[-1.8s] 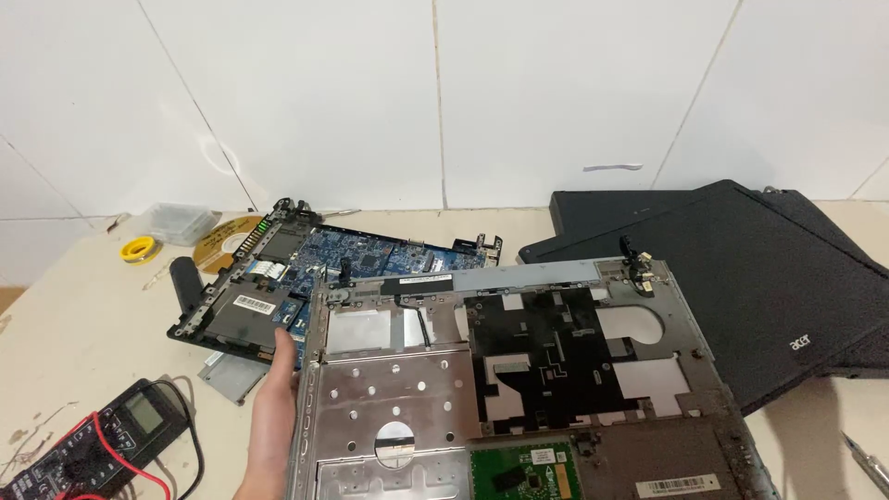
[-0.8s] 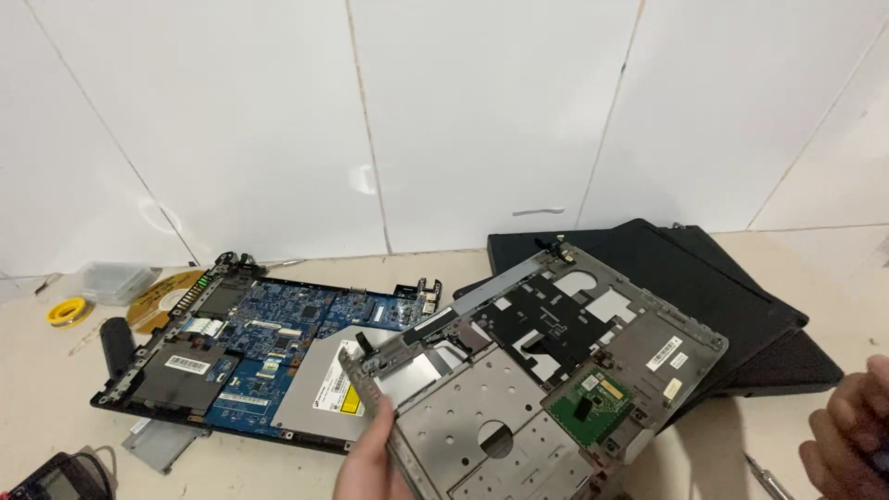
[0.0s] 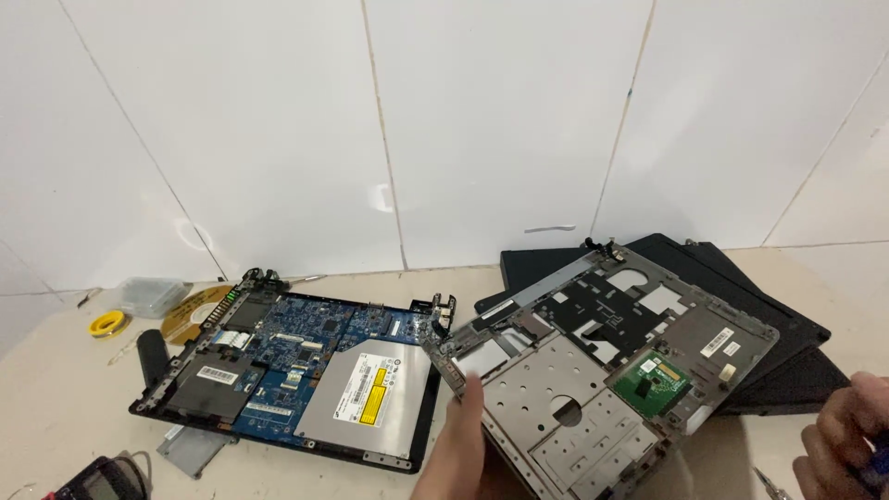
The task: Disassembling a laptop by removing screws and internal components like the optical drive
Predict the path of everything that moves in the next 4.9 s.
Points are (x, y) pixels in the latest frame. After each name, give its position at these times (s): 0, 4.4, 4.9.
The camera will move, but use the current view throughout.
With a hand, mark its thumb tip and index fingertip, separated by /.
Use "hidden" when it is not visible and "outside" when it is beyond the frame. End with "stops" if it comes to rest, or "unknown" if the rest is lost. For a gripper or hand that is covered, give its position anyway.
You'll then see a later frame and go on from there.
blue-handled screwdriver: (879, 464) (487, 489) outside
right hand: (858, 375)/(878, 440) (500, 395)/(469, 468) (431, 422)/outside

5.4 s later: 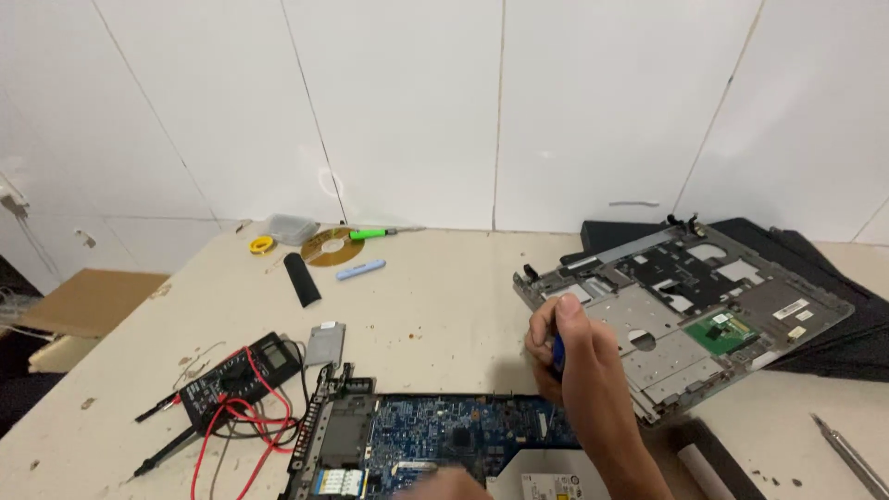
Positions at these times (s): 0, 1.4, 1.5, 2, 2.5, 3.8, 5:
blue-handled screwdriver: (558, 354) (527, 376) (526, 383) (557, 383) (552, 419) (662, 467) outside
left hand: (393, 485)/(443, 491) (312, 350)/(283, 424) (303, 347)/(274, 413) (299, 342)/(264, 400) (312, 350)/(273, 414) (426, 419)/(443, 416) unknown
right hand: (561, 297)/(538, 352) (521, 321)/(530, 373) (529, 327)/(532, 374) (573, 323)/(547, 354) (584, 377)/(544, 392) (778, 431)/(720, 443) (806, 489)/outside

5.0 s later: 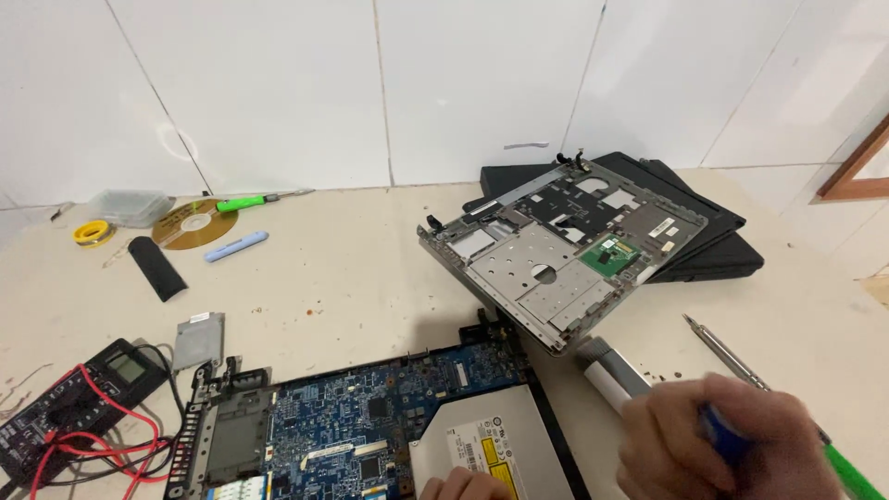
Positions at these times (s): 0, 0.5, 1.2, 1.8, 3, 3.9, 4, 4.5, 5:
blue-handled screwdriver: (720, 435) (744, 439) (748, 436) (750, 437) (666, 495) (651, 482) (649, 474) stops
right hand: (701, 374)/(717, 467) (744, 385)/(746, 481) (744, 381)/(747, 476) (746, 384)/(748, 484) (684, 400)/(702, 450) (663, 416)/(622, 410) (677, 397)/(607, 400) (676, 392)/(610, 391) (671, 390)/(608, 384)

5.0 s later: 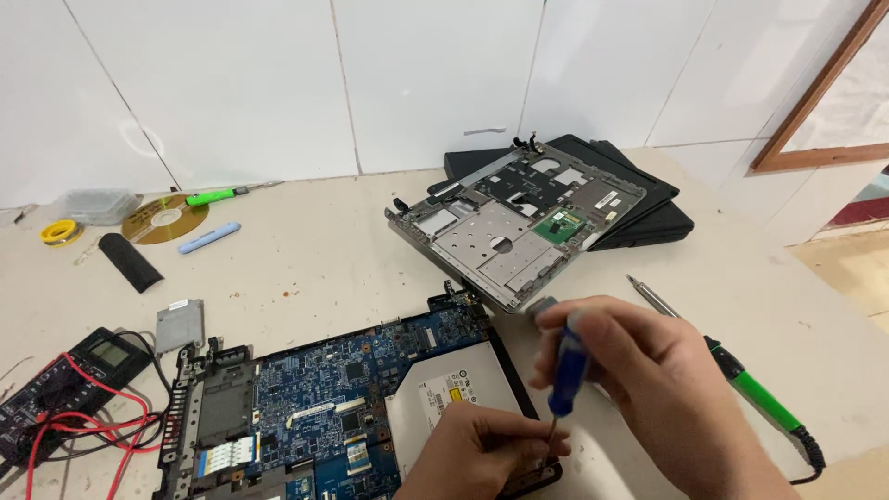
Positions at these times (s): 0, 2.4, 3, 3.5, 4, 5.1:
blue-handled screwdriver: (565, 385) (564, 372) (660, 362) (659, 369) (643, 384) (542, 414)
right hand: (582, 317)/(538, 322) (593, 308)/(541, 308) (724, 309)/(680, 325) (714, 328)/(673, 342) (704, 344)/(660, 358) (545, 349)/(555, 374)

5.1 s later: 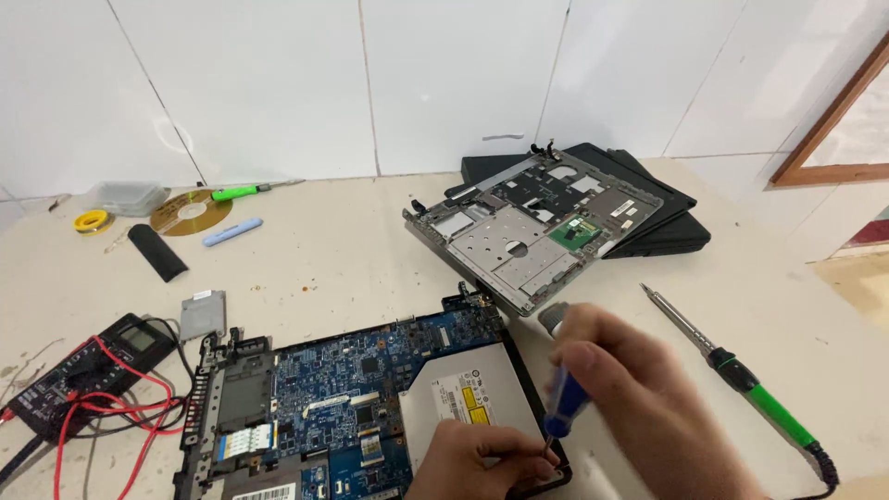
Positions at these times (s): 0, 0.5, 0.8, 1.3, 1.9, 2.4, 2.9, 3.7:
blue-handled screwdriver: (561, 410) (567, 432) (585, 409) (567, 385) (552, 369) (548, 358) (561, 385) (563, 374)
left hand: (553, 471)/(559, 461) (563, 466)/(552, 463) (558, 466)/(571, 454) (545, 456)/(541, 452) (522, 408)/(535, 440) (554, 459)/(555, 459) (545, 453)/(564, 455) (544, 448)/(559, 449)
right hand: (566, 347)/(574, 372) (567, 338)/(559, 408) (586, 343)/(551, 362) (580, 330)/(542, 337) (584, 310)/(523, 347) (569, 304)/(487, 313) (592, 307)/(553, 346) (597, 311)/(558, 337)

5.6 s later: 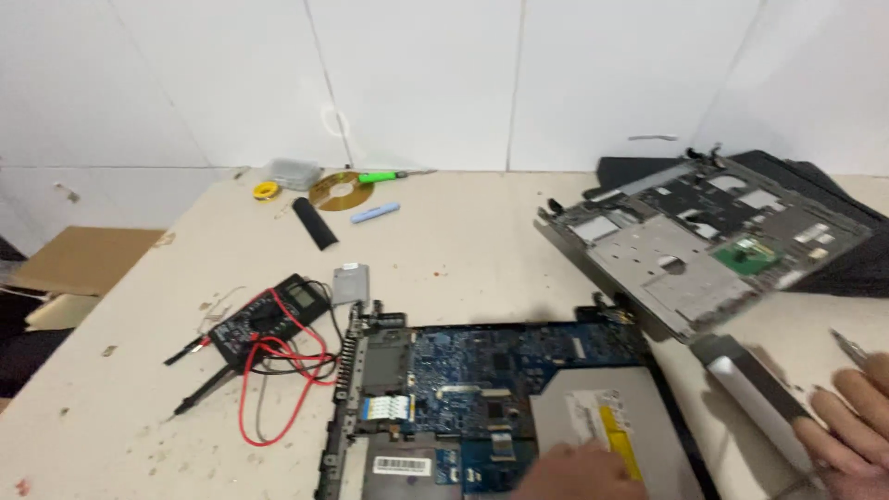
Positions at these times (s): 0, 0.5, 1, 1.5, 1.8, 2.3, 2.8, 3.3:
blue-handled screwdriver: hidden hidden hidden (801, 468) (802, 467) (802, 468) (809, 463) (827, 449)
left hand: (623, 490)/(609, 487) (489, 438)/(480, 438) (457, 438)/(480, 450) (477, 435)/(483, 444) (490, 446)/(482, 441) (488, 439)/(486, 440) (483, 437)/(483, 439) (491, 436)/(476, 434)
right hand: outside (799, 441)/(816, 446) unknown

